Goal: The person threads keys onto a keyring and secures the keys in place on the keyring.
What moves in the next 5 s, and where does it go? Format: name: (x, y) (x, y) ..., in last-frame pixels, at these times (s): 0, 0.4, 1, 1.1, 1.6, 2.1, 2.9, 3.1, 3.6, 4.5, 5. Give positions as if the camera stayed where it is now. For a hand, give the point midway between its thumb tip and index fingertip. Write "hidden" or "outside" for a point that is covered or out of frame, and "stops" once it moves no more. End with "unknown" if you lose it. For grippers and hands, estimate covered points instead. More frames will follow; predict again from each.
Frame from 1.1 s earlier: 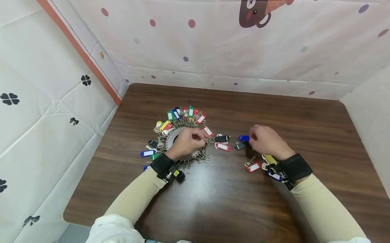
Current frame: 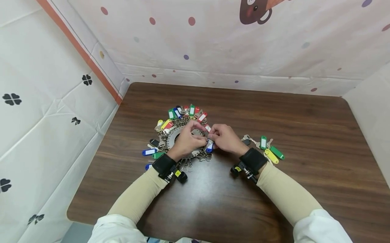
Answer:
left hand: (205, 136) (206, 138) (210, 139) (211, 140) (213, 140) (211, 141) stops

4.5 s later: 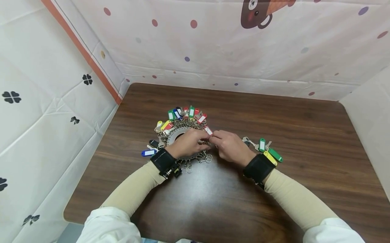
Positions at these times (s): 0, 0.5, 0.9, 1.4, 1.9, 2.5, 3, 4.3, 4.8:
key with black tag: (246, 143) (246, 143) (246, 143) (246, 143) (246, 143) hidden hidden (243, 145) (234, 148)
left hand: (212, 146) (212, 145) (212, 146) (212, 147) (212, 146) (209, 140) (209, 155) (206, 150) (205, 146)
right hand: (214, 142) (214, 143) (213, 144) (214, 144) (215, 143) (217, 144) (223, 148) (254, 140) (246, 134)

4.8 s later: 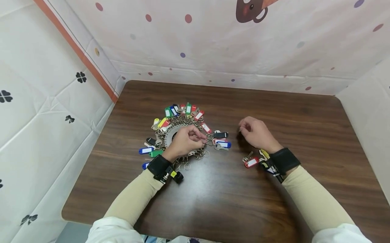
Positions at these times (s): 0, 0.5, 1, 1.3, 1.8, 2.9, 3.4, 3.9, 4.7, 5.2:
key with black tag: (231, 144) (221, 147) (213, 150) (211, 150) (210, 148) (210, 148) (212, 149) hidden hidden hidden
right hand: (244, 130) (216, 139) (210, 143) (209, 143) (209, 142) (209, 142) (208, 141) (211, 141) stops

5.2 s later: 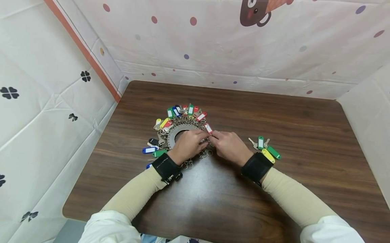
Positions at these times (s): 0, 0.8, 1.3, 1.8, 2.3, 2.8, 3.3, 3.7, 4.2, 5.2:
left hand: (210, 140) (210, 141) (210, 141) (209, 142) (210, 142) (210, 141) (210, 142) (210, 140) (208, 148) (208, 159)
right hand: (214, 142) (214, 143) (214, 142) (214, 143) (215, 143) (214, 142) (215, 142) (214, 144) (220, 149) (254, 142)

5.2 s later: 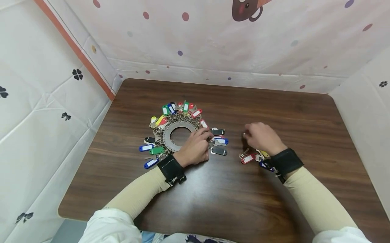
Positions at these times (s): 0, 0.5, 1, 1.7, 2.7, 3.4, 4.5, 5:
key with green tag: (253, 138) (252, 139) (237, 139) (213, 150) (204, 150) (201, 146) (205, 146) (208, 142)
left hand: (204, 155) (204, 153) (200, 143) (194, 139) (195, 137) (194, 136) (199, 138) (205, 140)
right hand: (248, 137) (260, 142) (235, 132) (207, 143) (203, 143) (202, 142) (203, 140) (206, 139)

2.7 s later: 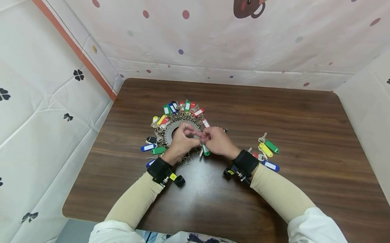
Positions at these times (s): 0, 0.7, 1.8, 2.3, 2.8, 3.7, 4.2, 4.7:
key with green tag: (205, 150) (203, 146) (207, 146) (210, 142) hidden hidden hidden hidden
left hand: (197, 137) (195, 136) (200, 138) (207, 140) stops

